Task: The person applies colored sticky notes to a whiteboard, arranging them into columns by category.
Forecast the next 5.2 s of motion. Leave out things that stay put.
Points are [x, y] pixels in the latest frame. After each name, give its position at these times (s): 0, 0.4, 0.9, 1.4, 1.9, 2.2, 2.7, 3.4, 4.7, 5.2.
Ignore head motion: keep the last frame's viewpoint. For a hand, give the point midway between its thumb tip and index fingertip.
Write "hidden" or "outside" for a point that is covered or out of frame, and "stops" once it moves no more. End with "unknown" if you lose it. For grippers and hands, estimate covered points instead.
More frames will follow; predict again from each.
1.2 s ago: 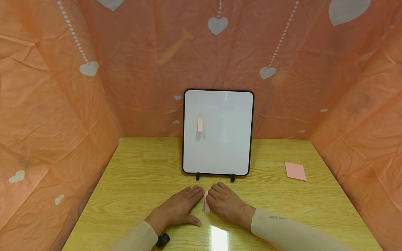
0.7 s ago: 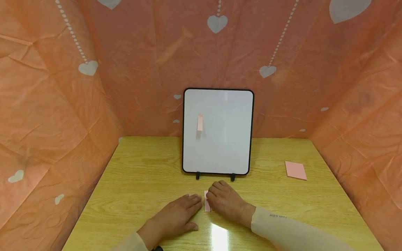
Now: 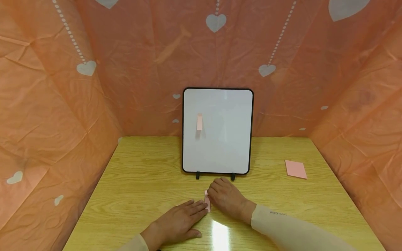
narrow pink sticky note: [207, 197] [206, 196] [207, 194] [207, 189] [206, 165] [205, 151] [200, 145] stops
right hand: [207, 195] [205, 193] [207, 189] [208, 183] [208, 167] [205, 155] [199, 147] [199, 146] [199, 149] [197, 153]

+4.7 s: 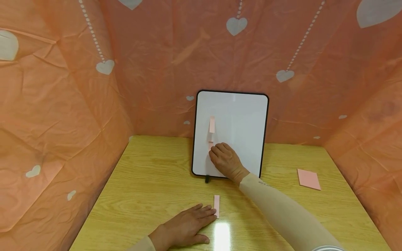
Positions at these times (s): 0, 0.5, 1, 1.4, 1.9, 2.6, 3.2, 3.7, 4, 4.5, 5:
right hand: [210, 152] [208, 156] [208, 160] [208, 161] [209, 161] [209, 162] [208, 165] stops

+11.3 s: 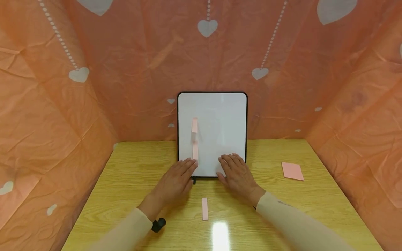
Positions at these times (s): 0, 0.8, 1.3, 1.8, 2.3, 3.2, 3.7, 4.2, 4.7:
narrow pink sticky note pad: [205, 208] [206, 210] [205, 208] [197, 208] [189, 208] [185, 208] [186, 208] [186, 207] [185, 203]
square pink sticky note pad: [293, 172] [293, 172] [290, 171] [291, 171] [288, 172] [254, 191] [232, 198] [222, 201] [221, 204]
left hand: [193, 173] [206, 212] [206, 220] [197, 220] [190, 219] [185, 219] [186, 218] [188, 218] [212, 214]
right hand: [216, 165] [265, 164] [286, 169] [287, 176] [283, 179] [253, 200] [231, 209] [220, 211] [222, 211]

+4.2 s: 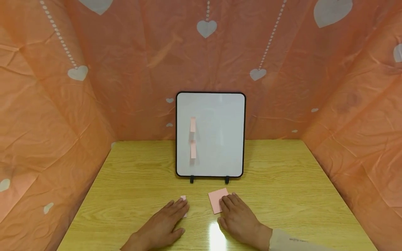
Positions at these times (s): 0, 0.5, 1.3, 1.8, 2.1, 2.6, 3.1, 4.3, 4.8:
left hand: [186, 217] [209, 213] [208, 216] [207, 216] [209, 220] [207, 217] stops
right hand: [217, 210] [219, 210] [214, 210] [216, 214] [216, 214] [214, 221] [216, 214] [220, 213] [220, 216]

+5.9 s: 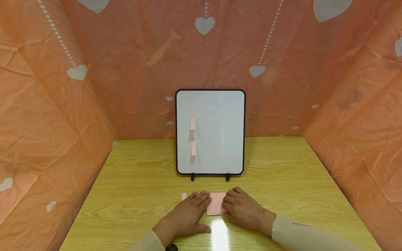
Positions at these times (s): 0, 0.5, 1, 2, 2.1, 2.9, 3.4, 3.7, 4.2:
square pink sticky note: [217, 203] [216, 199] [216, 199] [215, 199] [215, 199] [215, 198] [215, 197] [215, 195] [216, 192]
right hand: [221, 211] [222, 205] [222, 201] [222, 200] [222, 200] [222, 200] [221, 197] [221, 194] [222, 190]

